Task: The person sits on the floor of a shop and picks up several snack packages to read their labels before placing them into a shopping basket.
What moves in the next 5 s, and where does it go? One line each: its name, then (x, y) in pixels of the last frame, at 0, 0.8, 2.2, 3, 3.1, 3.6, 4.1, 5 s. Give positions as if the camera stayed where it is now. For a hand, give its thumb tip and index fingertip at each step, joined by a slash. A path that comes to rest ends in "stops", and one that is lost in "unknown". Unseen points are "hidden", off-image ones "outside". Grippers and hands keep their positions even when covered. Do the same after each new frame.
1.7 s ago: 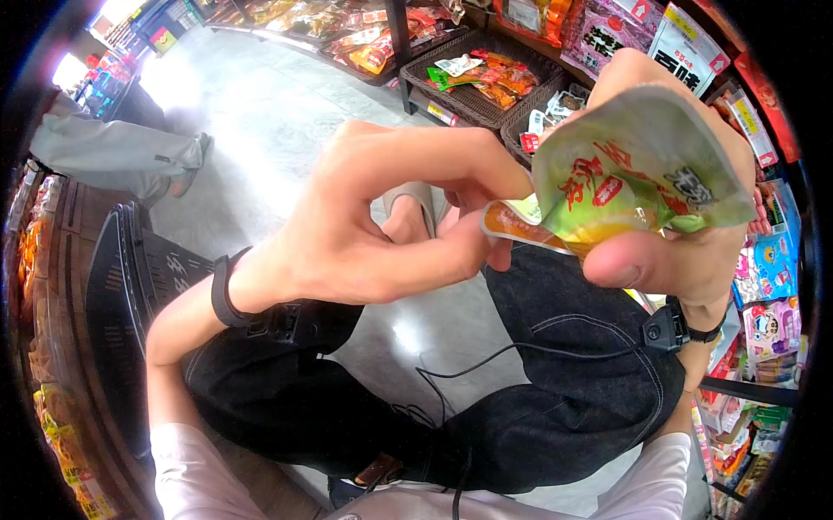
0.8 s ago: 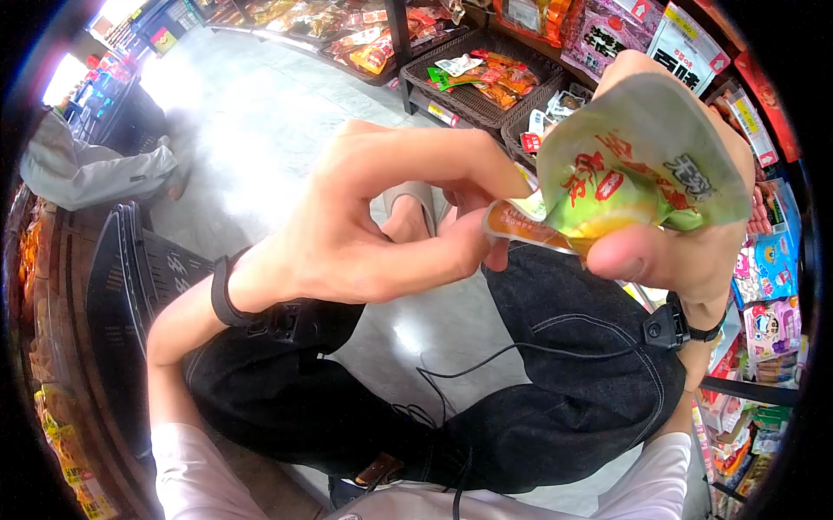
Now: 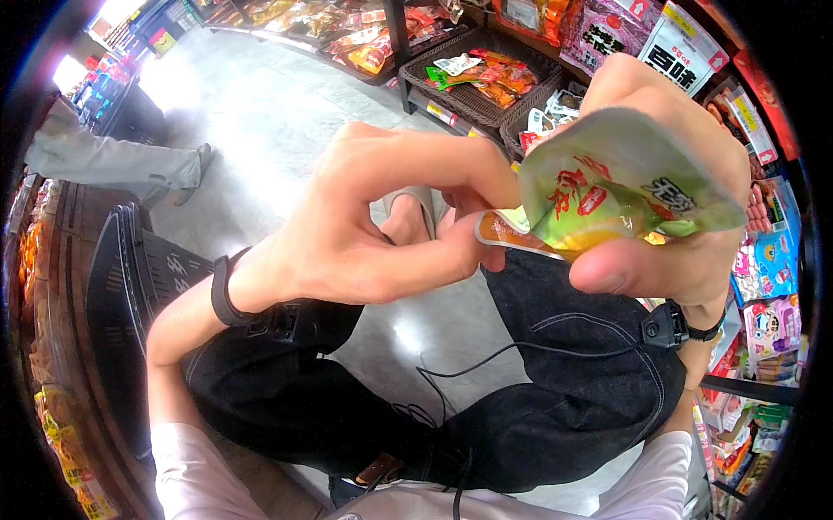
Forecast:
green and orange snack pouch: (612, 195) (560, 177) (549, 145) (524, 153) (513, 155) (496, 166) (526, 150) (500, 131)
black plastic shopping basket: (137, 305) (137, 305) (137, 305) (137, 305) (137, 305) (137, 305) (137, 305) (151, 328)
left hand: (465, 234)/(493, 201) (466, 173)/(468, 166) (483, 147)/(475, 132) (461, 125)/(475, 134) (452, 112)/(479, 119) (447, 113)/(471, 127) (463, 118)/(476, 135) (161, 241)/(141, 216)
right hand: (582, 301)/(569, 134) (565, 210)/(504, 133) (531, 150)/(509, 119) (526, 160)/(500, 121) (536, 128)/(513, 109) (520, 147)/(505, 144) (572, 103)/(556, 105) (534, 101)/(524, 112)

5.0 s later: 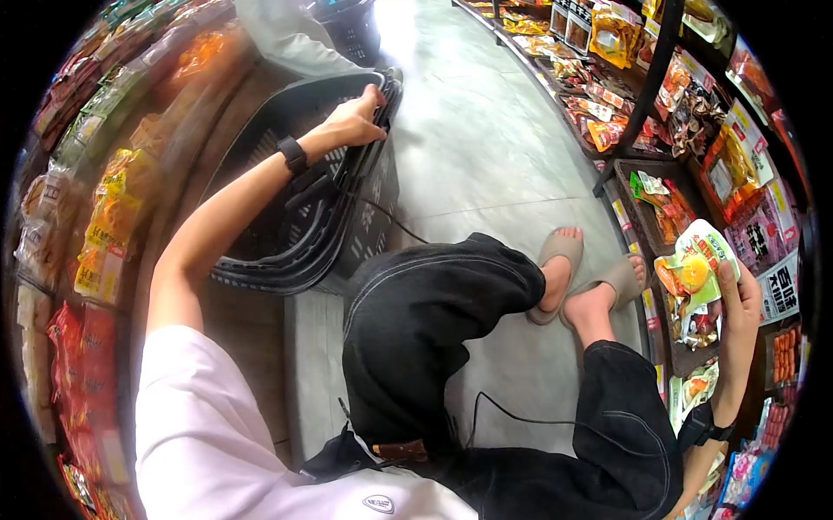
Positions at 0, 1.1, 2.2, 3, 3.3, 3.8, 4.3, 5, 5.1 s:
black plastic shopping basket: (302, 188) (605, 146) (615, 143) stops
white braised egg packet: hidden hidden hidden (686, 325) (708, 287) (717, 257) (700, 263) (700, 267) (706, 254)
left hand: (382, 134)/(377, 101) (644, 201)/(659, 164) (655, 297)/(659, 297) (657, 311)/(657, 317) (661, 282)/(664, 282) (714, 261)/(692, 274) (704, 248)/(686, 252) (701, 254)/(686, 260) (701, 250)/(689, 248)
right hand: (724, 262)/(710, 262) (715, 272)/(697, 270) (688, 326)/(693, 320) (676, 321)/(674, 328) (709, 282)/(707, 293) (747, 263)/(720, 259) (735, 281)/(705, 296) (737, 295)/(714, 326) (743, 288)/(722, 328)

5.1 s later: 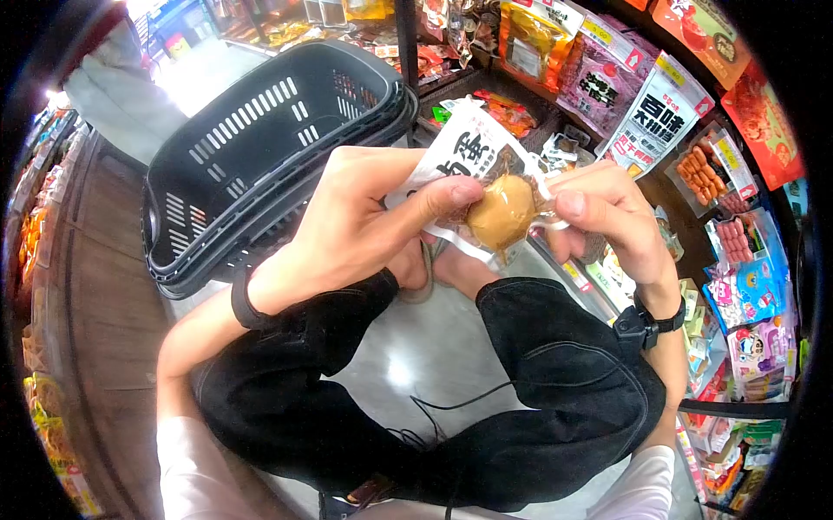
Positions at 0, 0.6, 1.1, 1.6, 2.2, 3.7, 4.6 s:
white braised egg packet: (482, 186) (492, 203) (483, 209) (473, 197) (464, 181) (471, 199) (481, 179)
left hand: (467, 190)/(461, 189) (473, 195)/(474, 206) (477, 193)/(473, 207) (468, 180)/(463, 194) (464, 180)/(452, 191) (461, 183)/(453, 198) (465, 186)/(465, 190)
right hand: (563, 198)/(570, 250) (598, 227)/(550, 268) (579, 236)/(578, 271) (564, 209)/(543, 211) (541, 199)/(539, 208) (565, 224)/(554, 226) (582, 169)/(563, 185)

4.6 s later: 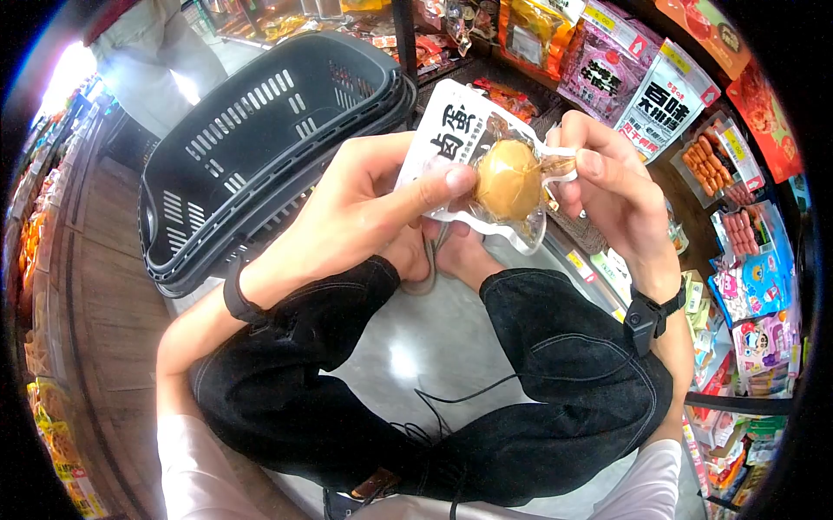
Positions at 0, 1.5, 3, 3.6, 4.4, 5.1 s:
pale yellow snack pouch: hidden hidden (469, 186) (428, 187) (385, 181) (439, 169)
left hand: (467, 174)/(467, 178) (446, 228)/(444, 222) (463, 160)/(464, 125) (422, 177)/(429, 141) (363, 174)/(377, 146) (373, 185)/(389, 173)
right hand: (591, 155)/(570, 173) (629, 204)/(627, 211) (488, 169)/(450, 152) (445, 241)/(425, 181) (389, 240)/(382, 176) (511, 184)/(499, 150)

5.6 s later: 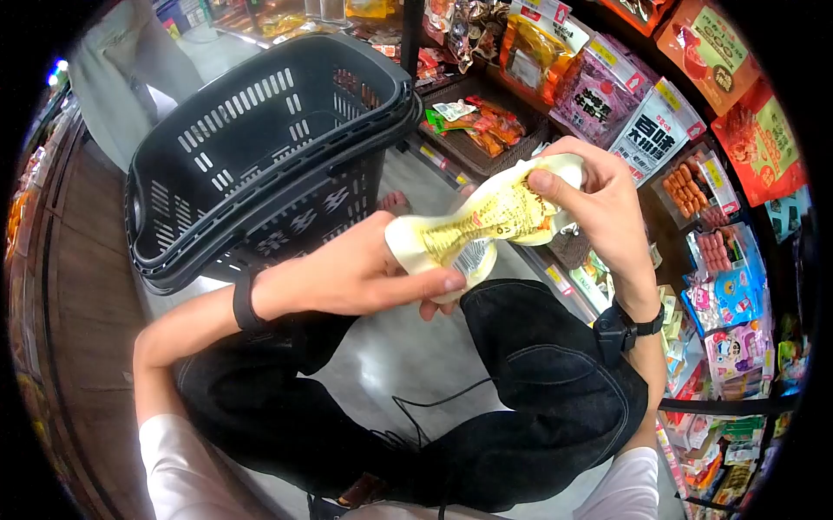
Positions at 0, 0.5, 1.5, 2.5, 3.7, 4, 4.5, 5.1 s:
pale yellow snack pouch: (484, 224) (494, 241) (493, 256) (483, 264) (483, 246) (488, 258) (487, 254) (477, 196)
left hand: (461, 282)/(458, 283) (467, 322)/(442, 299) (472, 338)/(445, 319) (470, 341)/(441, 316) (460, 308)/(428, 290) (471, 325)/(435, 309) (468, 339)/(439, 299) (459, 281)/(477, 180)
right hand: (532, 177)/(531, 170) (512, 180)/(510, 178) (514, 194)/(499, 198) (507, 242)/(483, 220) (517, 217)/(499, 205) (516, 214)/(502, 209) (517, 200)/(495, 213) (537, 165)/(509, 187)

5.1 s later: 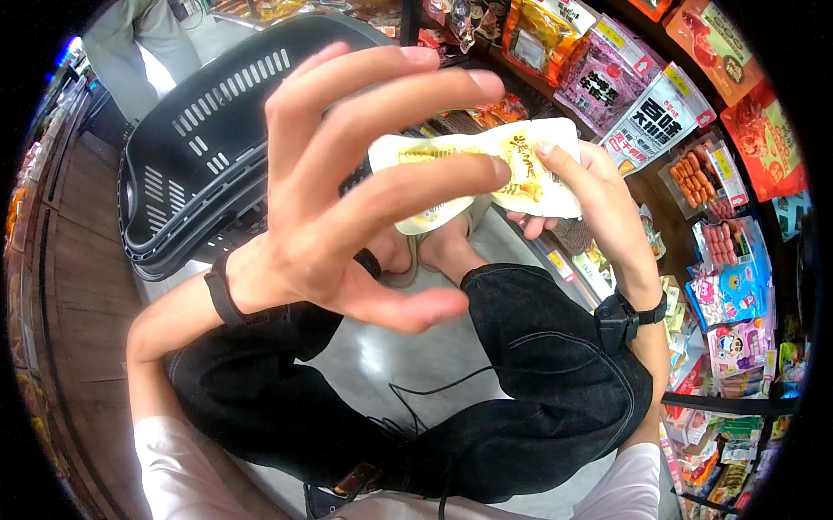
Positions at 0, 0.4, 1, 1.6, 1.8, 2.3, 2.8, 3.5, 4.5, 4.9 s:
pale yellow snack pouch: (476, 172) (484, 189) (488, 194) (497, 204) (497, 202) (497, 176) (347, 68) hidden hidden hidden
second green and orange snack pouch: hidden hidden hidden hidden hidden hidden hidden hidden (623, 230) (586, 192)
left hand: (454, 261)/(473, 143) (447, 225)/(482, 148) (436, 223)/(484, 147) (439, 231)/(512, 171) (442, 232)/(511, 167) (434, 209)/(501, 142) (317, 99)/(327, 42) (430, 207)/(438, 202) (439, 235)/(450, 231) (443, 229)/(454, 226)
right hand: (542, 140)/(511, 163) (534, 157)/(507, 161) (549, 153)/(516, 165) (553, 161)/(530, 169) (562, 151)/(532, 159) (561, 188)/(522, 202) (549, 172)/(512, 218) (639, 175)/(616, 178) (623, 227)/(627, 224) (596, 176)/(585, 172)

